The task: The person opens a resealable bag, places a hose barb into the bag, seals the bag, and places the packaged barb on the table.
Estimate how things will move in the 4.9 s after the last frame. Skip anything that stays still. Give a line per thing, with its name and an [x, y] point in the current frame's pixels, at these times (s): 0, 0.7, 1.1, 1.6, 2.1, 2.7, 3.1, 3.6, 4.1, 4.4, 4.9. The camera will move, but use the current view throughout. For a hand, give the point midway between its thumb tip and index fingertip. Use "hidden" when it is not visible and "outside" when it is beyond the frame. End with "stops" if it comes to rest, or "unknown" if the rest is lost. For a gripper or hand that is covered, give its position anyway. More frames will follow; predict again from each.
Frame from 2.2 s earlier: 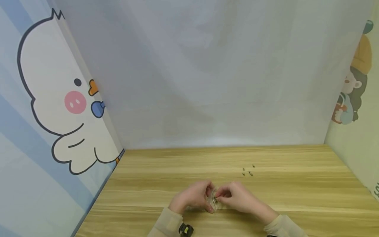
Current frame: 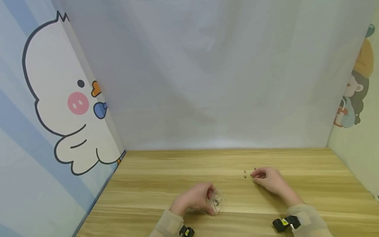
small metal hose barb: [253, 177] [252, 178] [252, 178] [252, 179] [250, 180] [242, 184] [237, 188] [232, 191] [230, 192] [223, 194] [219, 192]
right hand: [246, 174] [246, 175] [246, 176] [246, 176] [244, 177] [237, 181] [232, 185] [228, 189] [226, 190] [221, 191] [216, 189]

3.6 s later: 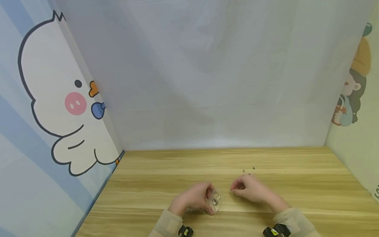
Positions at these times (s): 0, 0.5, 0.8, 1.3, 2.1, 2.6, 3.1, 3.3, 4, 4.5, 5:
small metal hose barb: [230, 191] [228, 192] [222, 194] [218, 192] hidden hidden hidden hidden hidden hidden hidden
right hand: [227, 188] [225, 189] [220, 191] [215, 189] [215, 188] [221, 184] [236, 175] [242, 172] stops

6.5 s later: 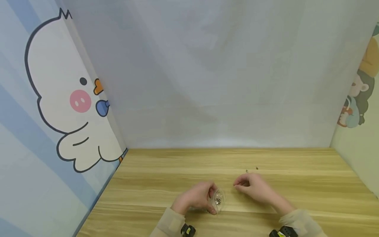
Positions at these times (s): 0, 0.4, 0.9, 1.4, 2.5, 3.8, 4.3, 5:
small metal hose barb: [233, 186] [225, 192] [221, 194] [219, 193] hidden hidden hidden hidden
right hand: [229, 183] [222, 188] [217, 190] [215, 189] [216, 190] [250, 170] [252, 167] [250, 166]

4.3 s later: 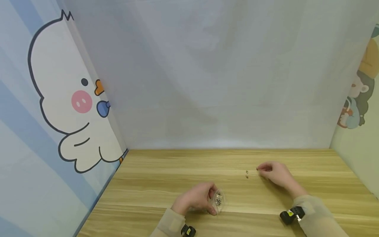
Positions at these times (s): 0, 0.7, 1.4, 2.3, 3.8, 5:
small metal hose barb: [257, 169] [257, 169] [256, 170] [253, 173] [223, 198] [219, 201]
right hand: [252, 168] [250, 166] [250, 167] [247, 171] [220, 194] [217, 198]

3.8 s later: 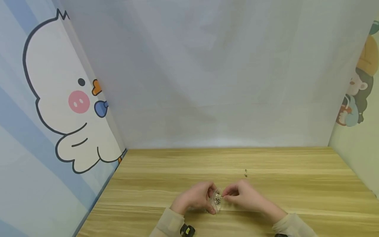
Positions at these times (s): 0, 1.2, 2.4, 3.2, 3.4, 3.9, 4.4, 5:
right hand: [218, 194] [216, 197] [233, 178] [241, 173] stops

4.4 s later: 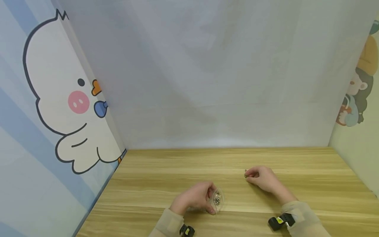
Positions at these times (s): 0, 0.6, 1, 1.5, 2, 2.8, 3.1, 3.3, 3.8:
small metal hose barb: [246, 176] [245, 177] [245, 177] [244, 178] [244, 178] [244, 179] [241, 180] [238, 181] [231, 188]
right hand: [240, 174] [239, 175] [239, 175] [239, 175] [239, 175] [239, 176] [236, 177] [233, 178] [226, 184]

